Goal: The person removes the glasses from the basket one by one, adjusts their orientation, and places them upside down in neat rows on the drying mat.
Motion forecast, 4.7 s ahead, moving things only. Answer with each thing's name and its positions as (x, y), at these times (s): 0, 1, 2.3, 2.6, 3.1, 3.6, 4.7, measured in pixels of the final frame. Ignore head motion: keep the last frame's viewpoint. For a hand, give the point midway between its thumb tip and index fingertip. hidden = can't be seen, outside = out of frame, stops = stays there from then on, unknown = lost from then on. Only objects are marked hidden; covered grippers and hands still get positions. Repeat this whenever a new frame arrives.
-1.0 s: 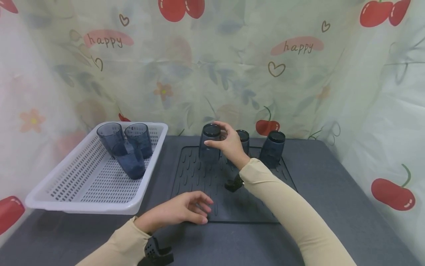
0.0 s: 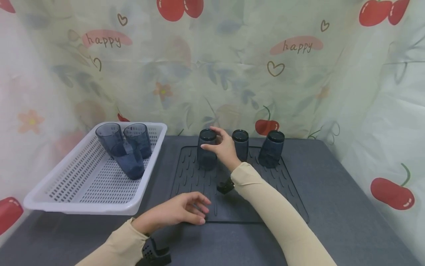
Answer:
left hand: (208, 207) (208, 208) (206, 197) (200, 185) (188, 153) (167, 128) (134, 122)

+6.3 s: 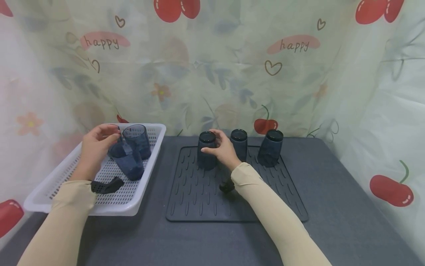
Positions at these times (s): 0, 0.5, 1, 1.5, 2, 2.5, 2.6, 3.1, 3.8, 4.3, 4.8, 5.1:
left hand: (123, 131) (124, 133) (127, 135) (129, 139) (132, 143) (133, 146) stops

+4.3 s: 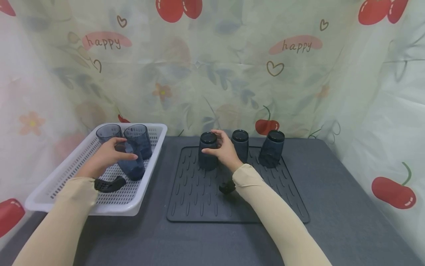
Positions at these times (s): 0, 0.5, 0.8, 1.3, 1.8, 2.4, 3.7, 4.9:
dark blue drinking glass: (130, 161) (130, 161) (129, 161) (126, 159) (122, 156) (118, 145) (147, 144) (189, 167)
right hand: (208, 139) (209, 138) (211, 137) (214, 135) (216, 134) (219, 133) (224, 135) (217, 160)

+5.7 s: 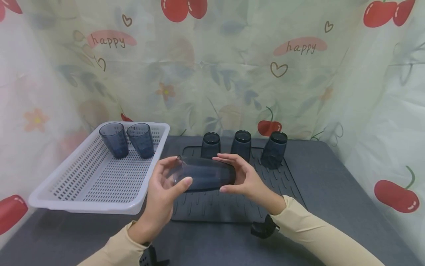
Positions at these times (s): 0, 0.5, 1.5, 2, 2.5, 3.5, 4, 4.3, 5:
dark blue drinking glass: (201, 174) (202, 174) (209, 176) (213, 182) (222, 183) (229, 184) (237, 182) (244, 178) (260, 172)
left hand: (185, 168) (185, 168) (190, 171) (200, 185) (200, 189) (195, 197) (196, 199) (196, 200) (195, 196)
right hand: (218, 170) (217, 172) (220, 171) (225, 166) (226, 167) (231, 170) (240, 165) (246, 163) (262, 158)

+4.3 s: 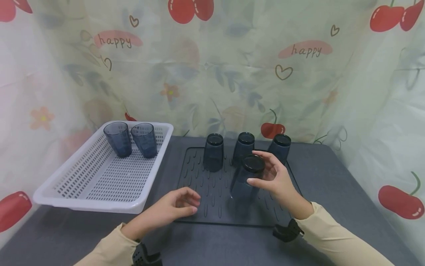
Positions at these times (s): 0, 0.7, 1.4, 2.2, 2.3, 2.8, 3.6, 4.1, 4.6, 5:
dark blue drinking glass: (247, 180) (264, 174) (277, 180) (285, 184) stops
right hand: (250, 165) (266, 160) (277, 165) (285, 167) (286, 167) (287, 168) (288, 170) stops

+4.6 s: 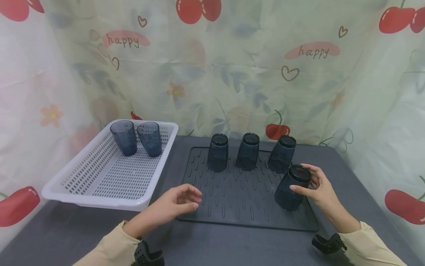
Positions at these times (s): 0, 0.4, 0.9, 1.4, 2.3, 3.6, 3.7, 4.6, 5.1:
left hand: (200, 197) (201, 196) (202, 190) (188, 160) (140, 111) (116, 115) (116, 116) (121, 124) (124, 126)

